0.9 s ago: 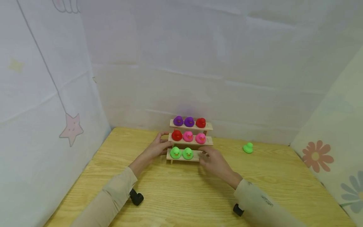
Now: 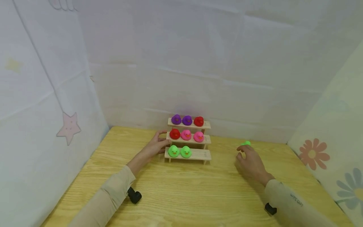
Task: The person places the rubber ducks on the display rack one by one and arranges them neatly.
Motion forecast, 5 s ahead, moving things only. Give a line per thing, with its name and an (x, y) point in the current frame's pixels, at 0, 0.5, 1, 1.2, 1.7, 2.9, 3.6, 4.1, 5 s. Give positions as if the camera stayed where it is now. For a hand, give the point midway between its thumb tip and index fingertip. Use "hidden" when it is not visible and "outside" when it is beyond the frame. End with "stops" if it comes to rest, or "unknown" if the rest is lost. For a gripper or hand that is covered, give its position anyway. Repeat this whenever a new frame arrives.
green rubber duck: (247, 144) (246, 146) (245, 145) (243, 146) (239, 149) (234, 150) (225, 151) (214, 151) (199, 154)
right hand: (233, 153) (244, 144) (240, 144) (240, 146) (236, 150) (230, 151) (221, 152) (211, 152) (195, 155)

